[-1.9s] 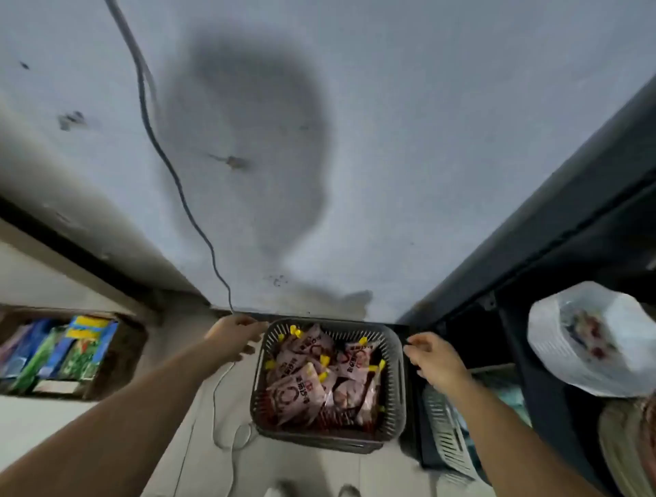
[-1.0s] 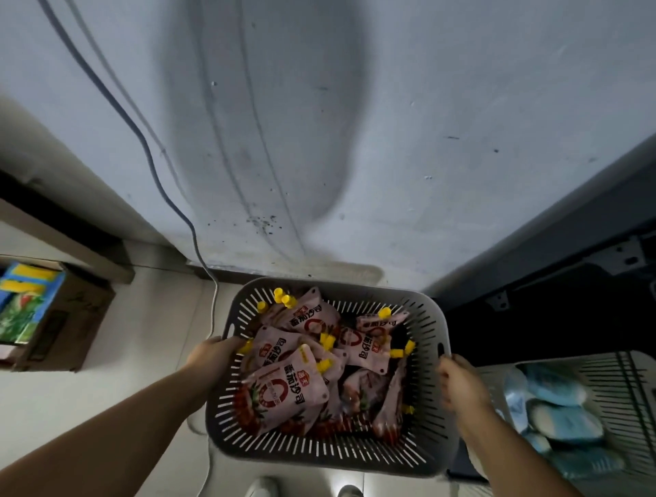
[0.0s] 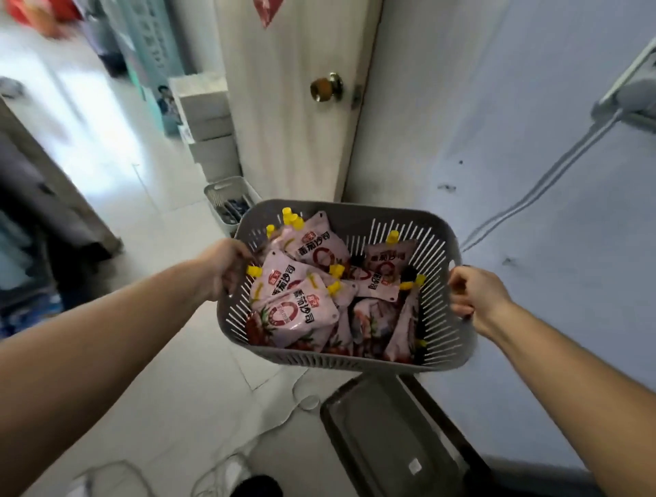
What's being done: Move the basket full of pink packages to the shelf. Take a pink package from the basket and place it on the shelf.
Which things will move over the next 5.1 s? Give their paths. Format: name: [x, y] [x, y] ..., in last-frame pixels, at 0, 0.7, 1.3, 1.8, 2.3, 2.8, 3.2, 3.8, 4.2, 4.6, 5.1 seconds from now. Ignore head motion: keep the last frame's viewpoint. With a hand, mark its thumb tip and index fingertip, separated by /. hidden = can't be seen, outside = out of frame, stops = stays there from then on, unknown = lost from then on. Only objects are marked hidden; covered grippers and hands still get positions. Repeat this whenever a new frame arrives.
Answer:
gray slotted plastic basket: [343, 289] outside outside outside hidden hidden hidden hidden hidden hidden hidden
left hand: [249, 259]/[236, 260] outside outside unknown
right hand: [451, 282]/[461, 280] [56, 189]/[36, 177] outside outside unknown

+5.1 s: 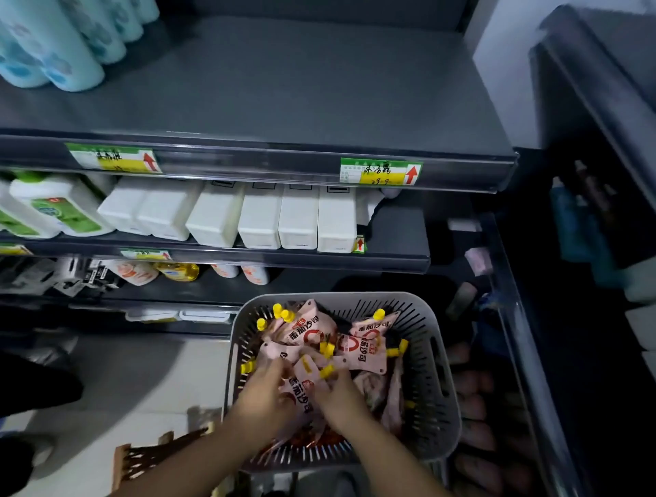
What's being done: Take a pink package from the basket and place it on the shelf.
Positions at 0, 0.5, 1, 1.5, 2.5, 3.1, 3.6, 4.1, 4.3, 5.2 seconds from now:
pink ketchup pouch: [295, 391] [298, 391] [300, 368] [280, 362] [355, 304] hidden hidden hidden hidden hidden
pink ketchup pouch: hidden hidden [332, 397] [330, 369] [445, 332] hidden hidden hidden hidden hidden
left hand: [293, 403]/[293, 373] [292, 410]/[279, 365] [309, 372]/[300, 363] [290, 364]/[285, 352] [365, 309]/[378, 291] unknown
right hand: [309, 384]/[322, 373] [316, 358]/[320, 363] [352, 349]/[357, 345] [348, 350]/[360, 345] [432, 337]/[440, 317] unknown

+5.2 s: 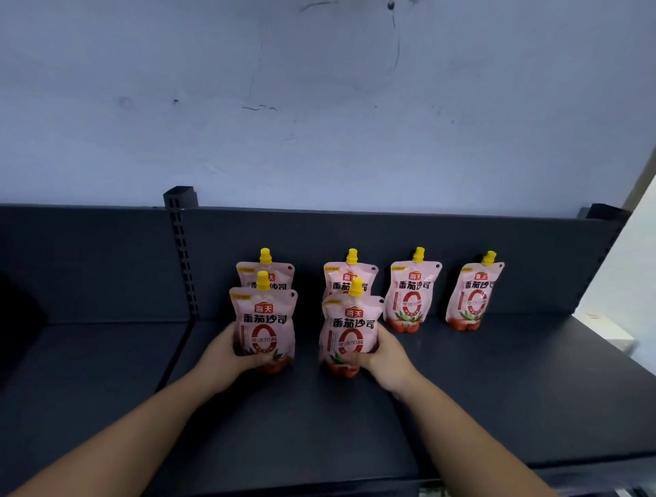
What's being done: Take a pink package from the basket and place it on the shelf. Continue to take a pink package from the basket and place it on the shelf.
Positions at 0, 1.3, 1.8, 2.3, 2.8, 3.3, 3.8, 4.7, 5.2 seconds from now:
pink ketchup pouch: [350, 334] [351, 320] [353, 315] stops
left hand: [269, 361]/[261, 324] [264, 361]/[237, 312] [202, 367]/[174, 337] outside unknown
right hand: [344, 362]/[349, 330] [346, 345]/[358, 325] [315, 324]/[322, 313] outside unknown

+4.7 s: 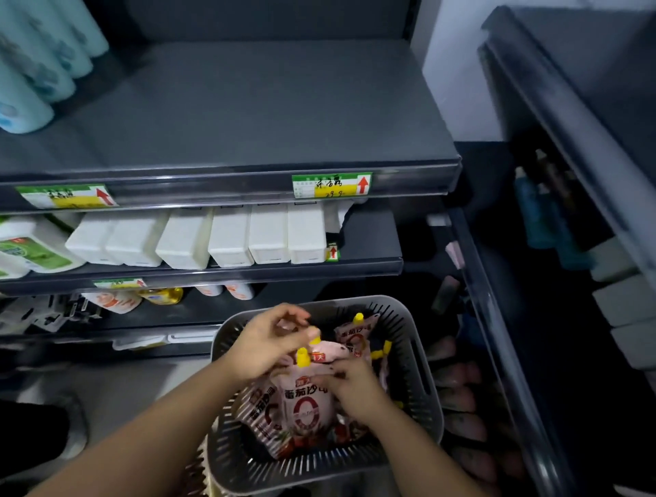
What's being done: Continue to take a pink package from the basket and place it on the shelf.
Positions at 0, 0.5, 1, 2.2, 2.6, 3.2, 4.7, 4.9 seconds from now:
pink ketchup pouch: [304, 402] [362, 375] [632, 465] hidden hidden hidden hidden hidden
pink ketchup pouch: [326, 354] [384, 292] [527, 355] hidden hidden hidden hidden hidden
left hand: [321, 335]/[313, 323] [351, 316]/[356, 305] [552, 377]/[522, 314] unknown
right hand: [310, 377]/[315, 380] [382, 317]/[370, 305] [624, 458]/[611, 389] unknown

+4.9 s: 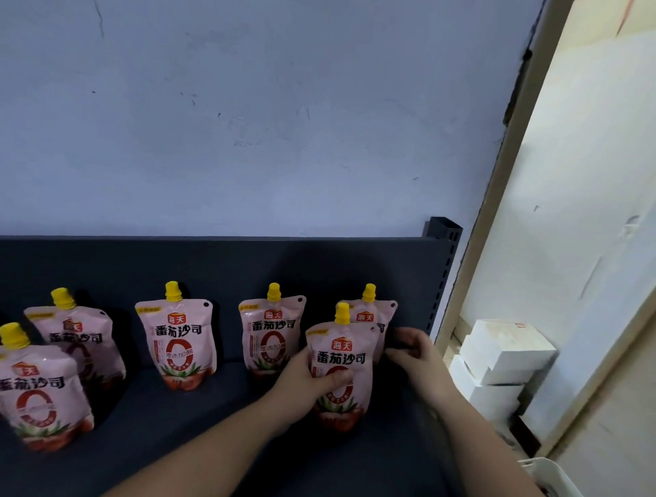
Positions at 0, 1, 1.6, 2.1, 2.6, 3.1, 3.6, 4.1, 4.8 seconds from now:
pink ketchup pouch: [341, 374] [371, 370] [379, 373] stops
left hand: [351, 377]/[344, 349] [374, 423]/[358, 362] [223, 484]/[226, 399] outside unknown
right hand: [384, 349]/[394, 329] [400, 373]/[397, 357] [293, 471]/[329, 409] outside unknown

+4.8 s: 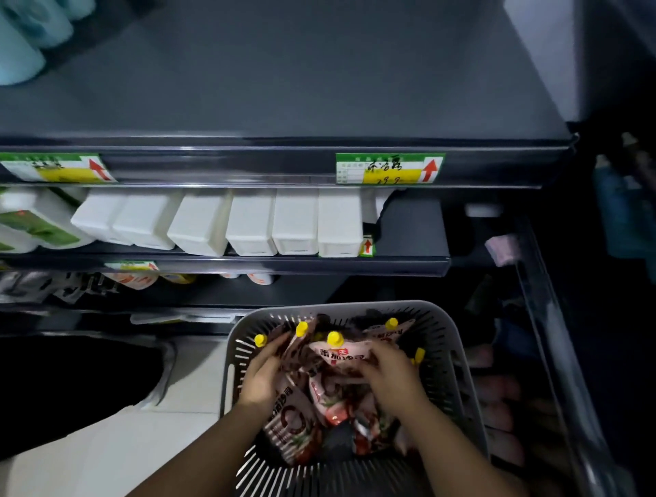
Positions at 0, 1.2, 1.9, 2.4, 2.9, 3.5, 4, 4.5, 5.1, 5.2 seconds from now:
pink ketchup pouch: [294, 354] [427, 381] hidden hidden hidden hidden hidden hidden hidden hidden
pink ketchup pouch: [340, 359] [552, 452] hidden hidden hidden hidden hidden hidden hidden hidden
left hand: [283, 362]/[291, 337] [455, 419]/[446, 362] unknown
right hand: [349, 361]/[348, 346] [538, 481]/[542, 412] unknown

